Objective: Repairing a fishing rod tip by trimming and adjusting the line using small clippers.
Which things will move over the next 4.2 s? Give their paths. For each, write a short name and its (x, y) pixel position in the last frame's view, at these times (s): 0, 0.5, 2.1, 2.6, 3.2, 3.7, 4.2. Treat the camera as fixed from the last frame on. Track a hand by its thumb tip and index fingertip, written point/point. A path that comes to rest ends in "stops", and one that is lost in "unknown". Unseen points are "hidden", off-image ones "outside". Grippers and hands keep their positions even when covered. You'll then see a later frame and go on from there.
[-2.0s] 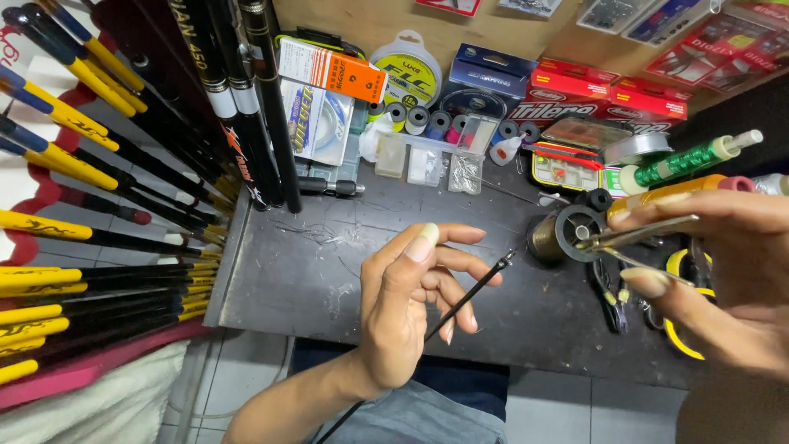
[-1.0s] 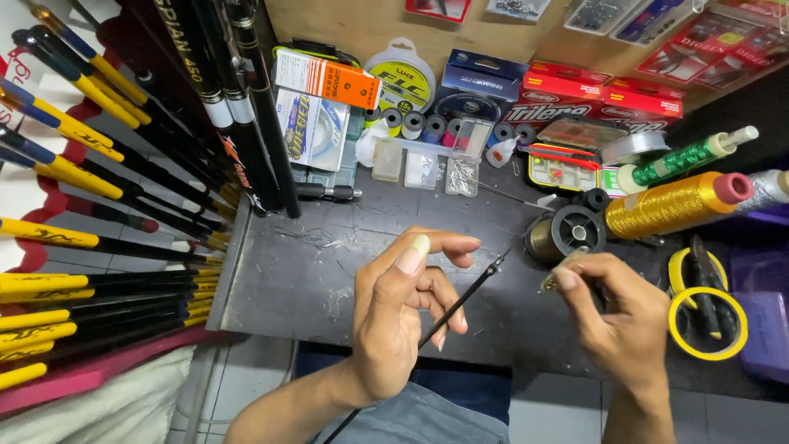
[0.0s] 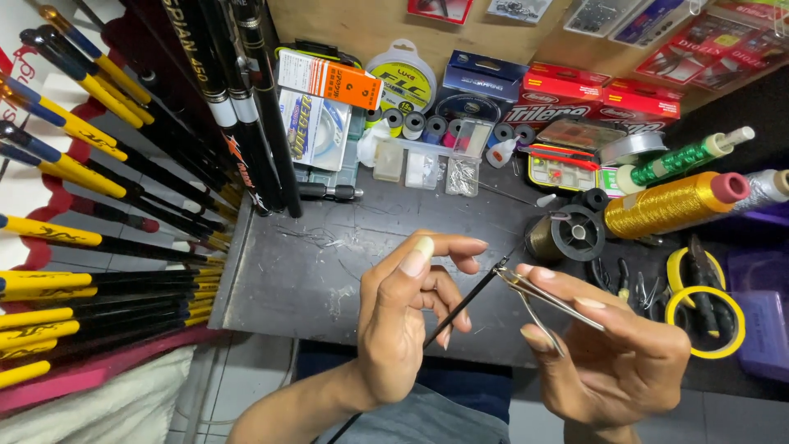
small metal clippers: (544, 305) (558, 305) (528, 301) stops
left hand: (415, 256)/(483, 254) (416, 254)/(480, 249) (418, 247)/(477, 247) (413, 253)/(477, 250) (422, 255)/(483, 249) (410, 248)/(470, 241) (465, 261)/(480, 235)
right hand: (534, 337)/(595, 313) (550, 327)/(611, 308) unknown

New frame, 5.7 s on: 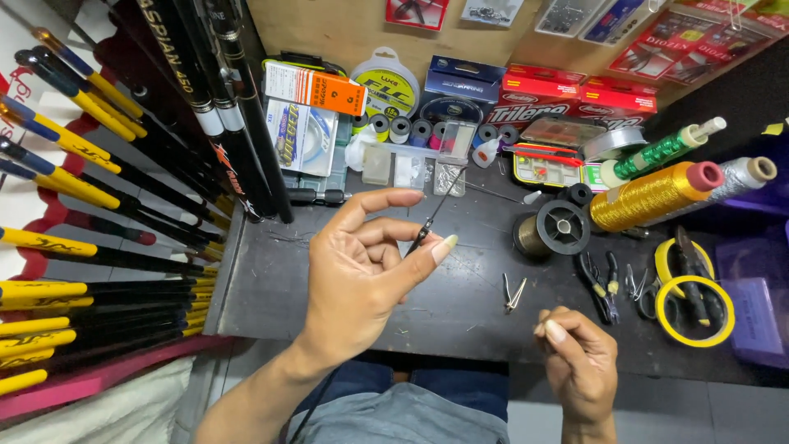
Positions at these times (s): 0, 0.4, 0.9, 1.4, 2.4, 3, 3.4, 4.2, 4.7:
thin black fishing rod tip section: (415, 244) (405, 238) (402, 236) (412, 243) (415, 236) (427, 243) (444, 228) (452, 187) (469, 171)
fine wrapping thread: hidden hidden hidden hidden hidden hidden hidden (482, 189) (506, 174)
left hand: (445, 247)/(419, 202) (434, 240)/(409, 197) (433, 241)/(407, 196) (443, 250)/(419, 205) (446, 241)/(422, 201) (459, 245)/(434, 206) (437, 232)/(434, 207) (463, 201)/(452, 196) (489, 181)/(474, 161)
right hand: (551, 328)/(540, 339) (586, 354)/(576, 365) (556, 320)/(546, 325) (502, 302)/(492, 276) (578, 323)/(565, 328) (567, 287)/(556, 275) (509, 262)/(447, 227) (512, 198)/(507, 213) (545, 175)/(536, 189)

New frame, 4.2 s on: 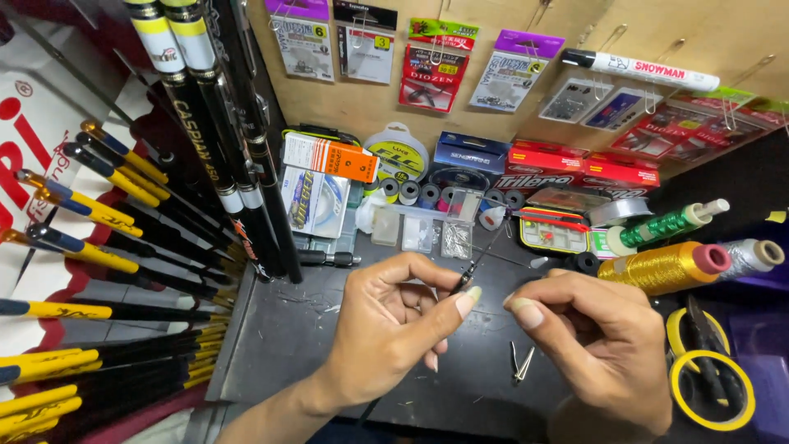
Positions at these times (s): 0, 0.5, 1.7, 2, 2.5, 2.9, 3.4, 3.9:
thin black fishing rod tip section: (460, 285) (477, 270) (480, 259) (483, 260) (483, 258) stops
fine wrapping thread: (489, 291) (513, 269) (511, 264) (512, 263) (510, 271) (512, 266) (518, 267) (510, 266)
left hand: (471, 302)/(460, 292) (496, 282)/(482, 258) (488, 272)/(487, 277) (489, 274)/(489, 279) (487, 273)/(486, 262) (484, 275)/(490, 265) (485, 271)/(492, 262) (482, 268)/(490, 257)
right hand: (519, 306)/(515, 316) (551, 276)/(543, 286) (545, 270)/(540, 280) (545, 269)/(540, 279) (546, 287)/(540, 294) (548, 270)/(541, 279) (557, 275)/(552, 283) (541, 276)/(538, 281)

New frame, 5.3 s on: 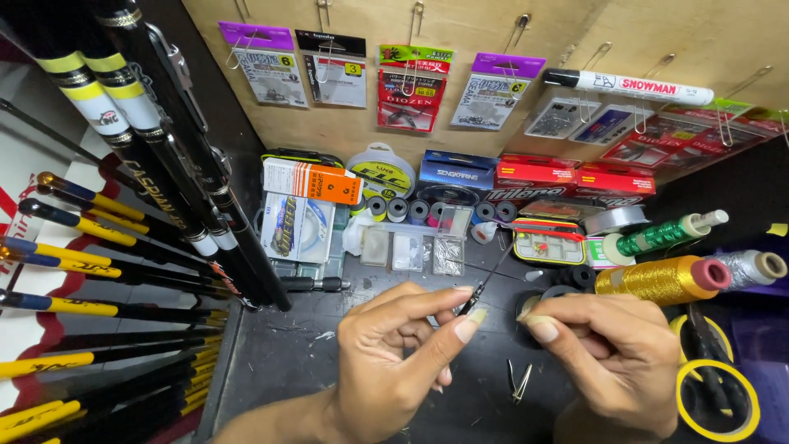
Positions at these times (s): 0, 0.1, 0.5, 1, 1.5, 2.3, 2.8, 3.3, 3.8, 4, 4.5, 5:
left hand: (469, 326)/(469, 296) (467, 327)/(470, 296) (470, 335)/(471, 294) (470, 333)/(464, 328) (467, 331)/(482, 325) (469, 334)/(465, 331) (475, 337)/(475, 323) (466, 328)/(488, 327) (466, 328)/(485, 329) (477, 338)/(477, 321) (469, 332)/(483, 328) (478, 339)/(473, 334)

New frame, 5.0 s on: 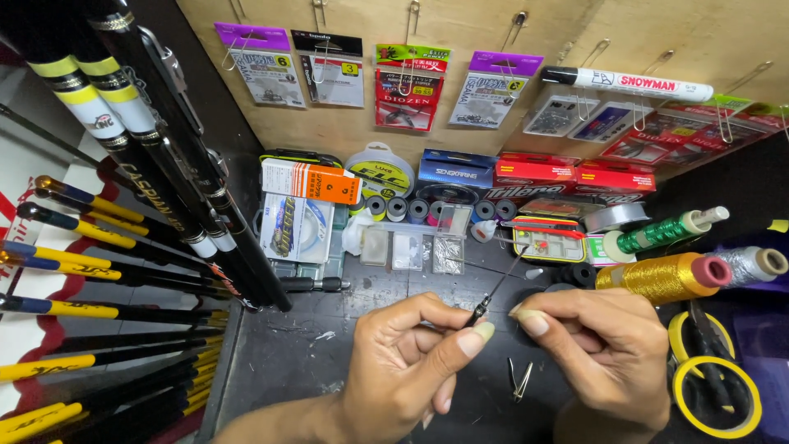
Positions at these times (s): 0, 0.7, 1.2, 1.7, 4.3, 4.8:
thin black fishing rod tip section: (473, 318) (488, 336) (475, 315) (477, 316) (455, 311) (456, 315)
fine wrapping thread: (497, 311) (522, 305) (489, 338) (498, 316) hidden hidden
left hand: (476, 339)/(472, 333) (502, 352)/(493, 337) (484, 334)/(481, 325) (475, 339)/(479, 333) (480, 320)/(475, 329) (481, 322)/(475, 331)
right hand: (525, 315)/(522, 319) (562, 300)/(545, 315) (508, 361)/(499, 355) (529, 329)/(526, 327) unknown

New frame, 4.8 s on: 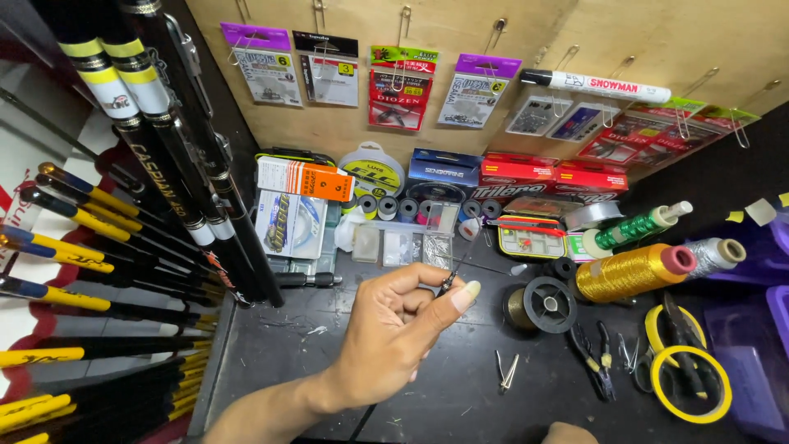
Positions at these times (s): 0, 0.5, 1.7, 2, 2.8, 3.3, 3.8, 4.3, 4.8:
thin black fishing rod tip section: (444, 289) (443, 288) (432, 306) (441, 295) (440, 307) (449, 300) (454, 298) stops
left hand: (467, 294)/(462, 305) (467, 295)/(463, 304) (465, 308)/(444, 297) (461, 301)/(436, 303) (467, 317)/(439, 305) (463, 315)/(446, 314) (464, 315)/(451, 312) (463, 314)/(464, 313) (469, 314)/(458, 317)

